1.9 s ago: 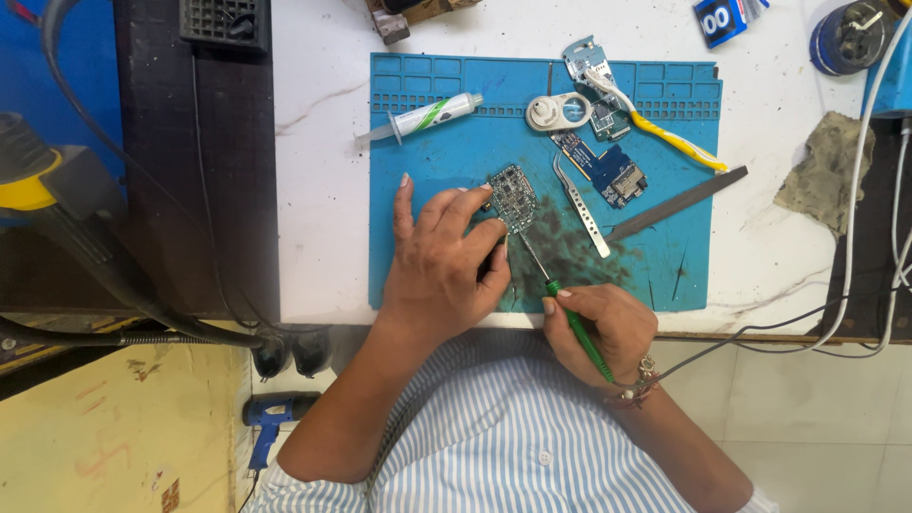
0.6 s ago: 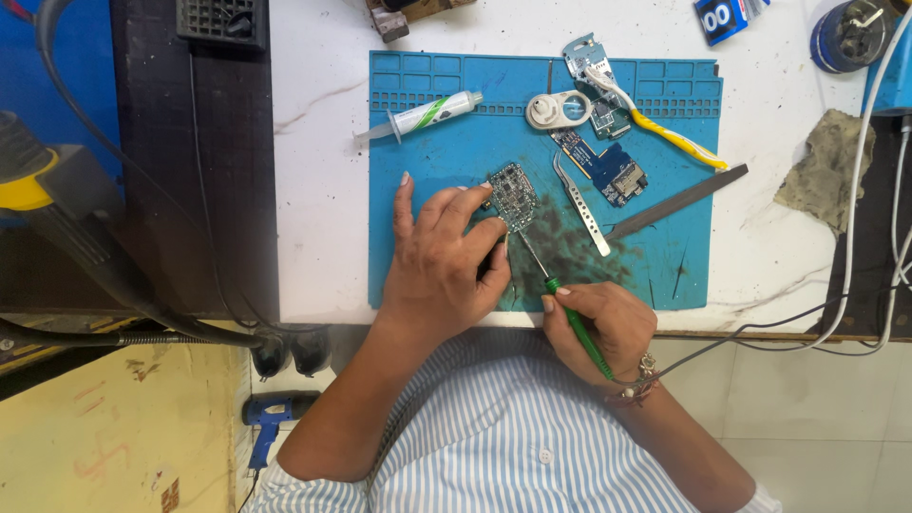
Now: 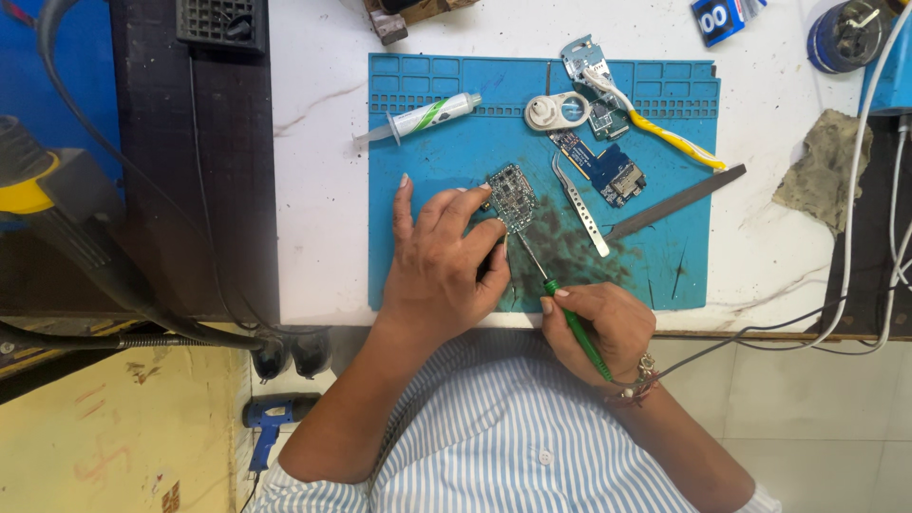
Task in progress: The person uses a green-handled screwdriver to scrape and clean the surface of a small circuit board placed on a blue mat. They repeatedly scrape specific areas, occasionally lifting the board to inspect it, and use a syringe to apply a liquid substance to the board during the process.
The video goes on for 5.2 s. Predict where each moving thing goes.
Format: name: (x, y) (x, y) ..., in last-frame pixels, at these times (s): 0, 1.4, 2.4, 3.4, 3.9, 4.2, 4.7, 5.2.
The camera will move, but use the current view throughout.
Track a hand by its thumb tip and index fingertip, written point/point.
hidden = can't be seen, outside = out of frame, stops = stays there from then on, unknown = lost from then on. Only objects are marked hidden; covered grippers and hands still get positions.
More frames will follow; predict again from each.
green-handled screwdriver-like tool: (567, 312) outside outside outside outside outside outside outside
small dark green circuit board: (510, 198) (549, 197) (484, 100) (467, 89) stops
plastic syringe with white and green label: (422, 117) (422, 117) (419, 71) (379, 29) stops
left hand: (502, 250)/(497, 231) (525, 243)/(521, 212) (475, 152)/(461, 120) (511, 252)/(499, 222) (514, 248)/(502, 220) (513, 248)/(502, 220) (515, 250)/(503, 220) (511, 257)/(499, 225)
right hand: (548, 298)/(562, 295) outside outside unknown

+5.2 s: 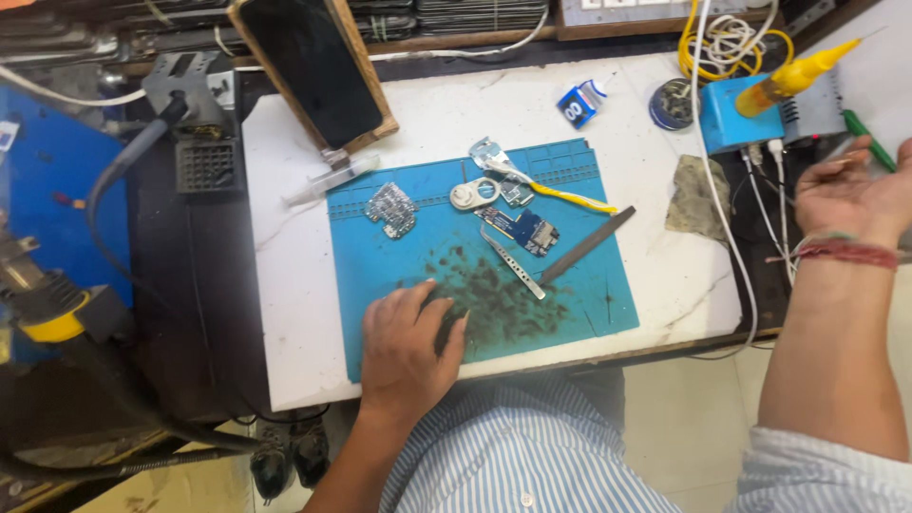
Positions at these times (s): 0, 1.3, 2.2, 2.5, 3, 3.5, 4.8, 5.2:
green-handled screwdriver-like tool: (861, 133) (790, 288) (526, 345) stops
small dark green circuit board: (390, 209) (429, 268) stops
left hand: (460, 323)/(445, 299) (449, 304)/(421, 260) (453, 324)/(446, 305) stops
right hand: outside/(869, 136) (655, 286)/(657, 274) (505, 339)/(512, 328) stops

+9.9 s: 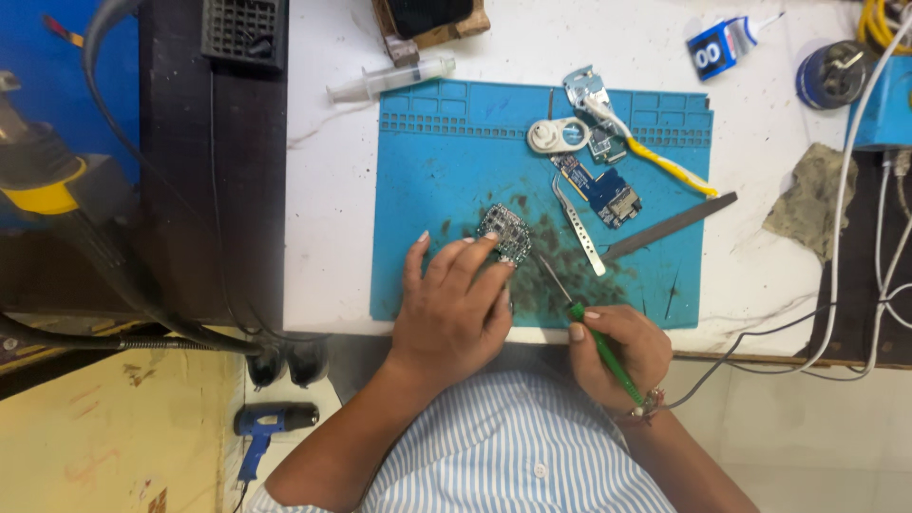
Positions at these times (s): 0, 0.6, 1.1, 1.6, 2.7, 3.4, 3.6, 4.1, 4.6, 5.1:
small dark green circuit board: (503, 235) (511, 241) (504, 261) stops
left hand: (502, 294)/(503, 263) (511, 287)/(502, 240) (520, 298)/(491, 255) (511, 292)/(503, 258) (510, 290)/(515, 262) stops

